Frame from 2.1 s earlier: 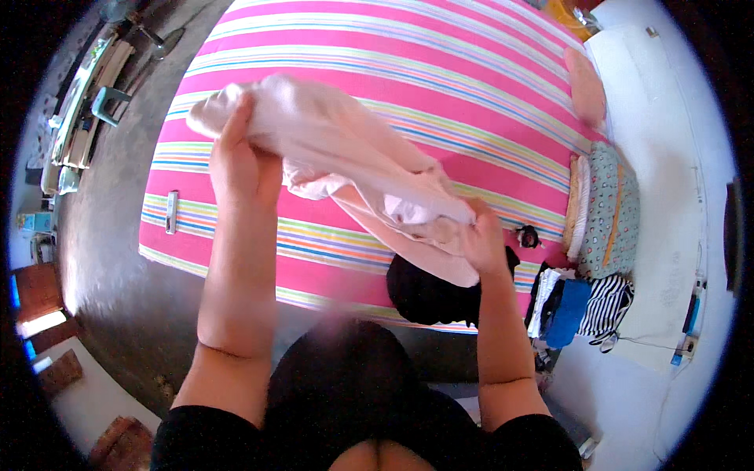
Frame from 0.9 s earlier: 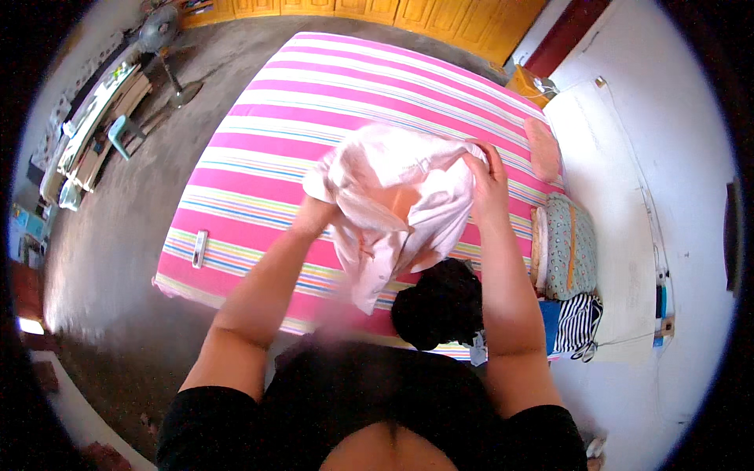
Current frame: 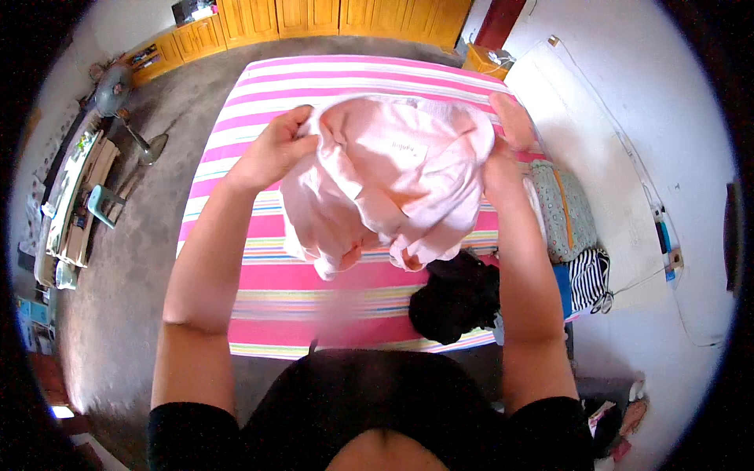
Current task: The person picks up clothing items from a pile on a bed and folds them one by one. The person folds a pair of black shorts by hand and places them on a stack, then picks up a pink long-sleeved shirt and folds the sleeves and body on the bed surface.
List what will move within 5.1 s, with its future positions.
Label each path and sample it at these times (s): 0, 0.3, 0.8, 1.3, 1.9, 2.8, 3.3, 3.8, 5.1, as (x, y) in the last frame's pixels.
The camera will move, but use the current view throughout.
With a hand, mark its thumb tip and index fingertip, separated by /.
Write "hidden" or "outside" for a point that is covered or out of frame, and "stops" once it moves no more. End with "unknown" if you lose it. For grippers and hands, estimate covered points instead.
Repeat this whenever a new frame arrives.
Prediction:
pink long-sleeved shirt: (385, 188) (382, 213) (378, 247) (379, 253) (376, 261) (365, 263) (373, 251) (393, 217) (418, 167)
left hand: (324, 140)/(330, 121) (336, 142)/(336, 140) (360, 200)/(352, 211) (357, 217)/(358, 219) (347, 221)/(354, 223) (317, 192)/(349, 208) (331, 215)/(332, 213) (339, 195)/(331, 176) (350, 132)/(354, 122)
right hand: (474, 134)/(465, 129) (469, 155)/(467, 150) (439, 186)/(436, 194) (439, 204)/(444, 215) (428, 222)/(433, 215) (418, 240)/(418, 232) (449, 204)/(450, 198) (481, 151)/(482, 146) (418, 201)/(434, 192)

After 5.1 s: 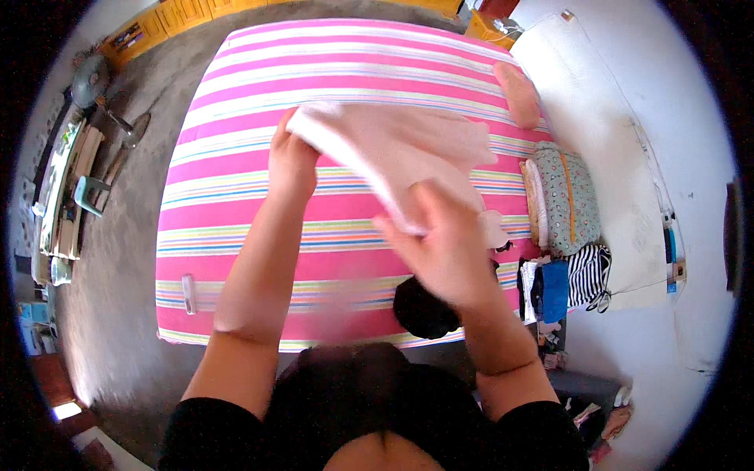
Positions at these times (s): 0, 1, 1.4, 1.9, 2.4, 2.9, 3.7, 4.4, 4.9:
pink long-sleeved shirt: (403, 155) (335, 251) (335, 251) (339, 247) (338, 251) (337, 250) (342, 263) (342, 266) (339, 259)
left hand: (308, 122)/(315, 106) (231, 259)/(230, 256) (276, 296)/(271, 308) (278, 305)/(278, 307) (282, 315)/(286, 318) (297, 302)/(296, 306) (297, 325)/(288, 332) (310, 334)/(290, 340) (274, 316)/(282, 308)
right hand: (389, 225)/(412, 210) (269, 314)/(268, 297) (376, 273)/(382, 256) (416, 274)/(417, 270) (404, 312)/(407, 312) (429, 247)/(433, 245) (435, 272)/(440, 271) (434, 271)/(436, 275) (438, 249)/(436, 254)

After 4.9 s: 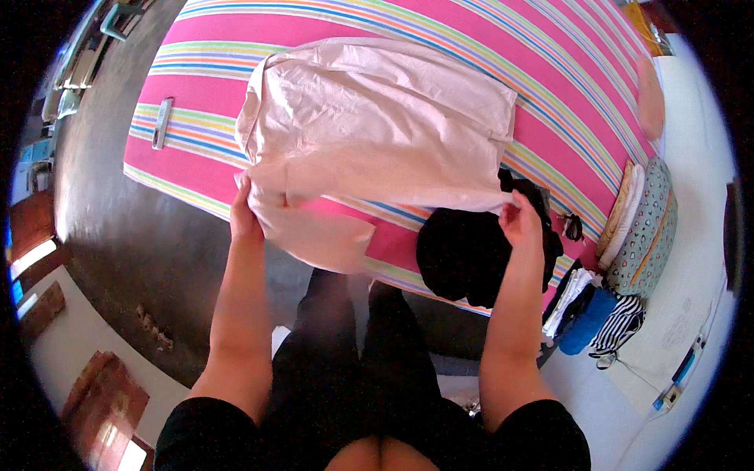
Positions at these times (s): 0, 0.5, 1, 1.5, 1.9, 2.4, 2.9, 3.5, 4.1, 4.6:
pink long-sleeved shirt: (377, 132) (376, 111) (378, 114) (378, 126) (373, 140) (370, 135) (375, 140) (380, 132) (381, 120) (384, 121)
left hand: (247, 179)/(264, 171) (274, 91)/(284, 87) (266, 148)/(252, 154) (248, 161)/(240, 158) (237, 184)/(214, 182) (298, 98)/(292, 70) (279, 69)/(274, 78) (319, 57)/(314, 49) (304, 36)/(300, 35) (297, 43)/(291, 47)
right hand: (516, 191)/(509, 196) (515, 148)/(501, 145) (480, 173)/(504, 162) (497, 195)/(499, 191) (482, 196)/(495, 192) (488, 93)/(490, 97) (469, 96)/(474, 75) (491, 100)/(492, 99) (494, 53)/(501, 57) (485, 115)/(491, 123)

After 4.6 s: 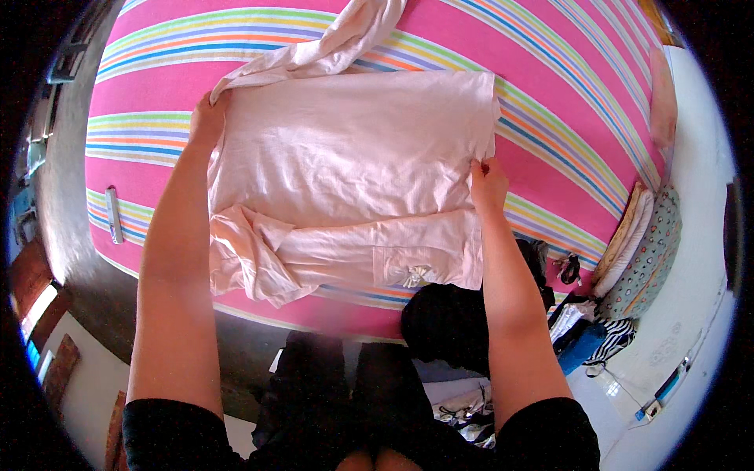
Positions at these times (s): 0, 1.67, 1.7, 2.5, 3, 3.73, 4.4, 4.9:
pink long-sleeved shirt: (351, 177) (346, 185) (345, 185) (340, 169) (327, 176) (333, 176) (328, 168) (337, 169)
left hand: (226, 90)/(223, 92) (218, 118)/(213, 124) (218, 113)/(214, 118) (190, 98)/(191, 101) (187, 163)/(187, 162) (190, 165)/(194, 143) (172, 154)/(161, 152) (273, 266)/(270, 260)
right hand: (479, 158)/(485, 165) (490, 119)/(497, 126) (493, 117)/(498, 124) (509, 97)/(517, 98) (464, 159)/(479, 138) (466, 160)/(482, 140) (467, 164)/(484, 143) (363, 289)/(372, 268)

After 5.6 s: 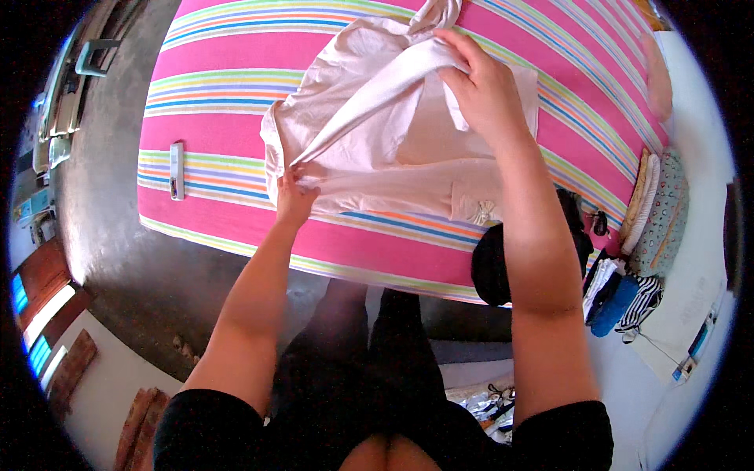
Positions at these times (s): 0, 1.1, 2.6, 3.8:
left hand: (315, 190)/(293, 167) (282, 160)/(282, 166) (294, 170)/(291, 168) (297, 199)/(295, 196)
right hand: (442, 69)/(444, 42) (495, 95)/(500, 91) (485, 106)/(488, 108) (511, 215)/(515, 205)

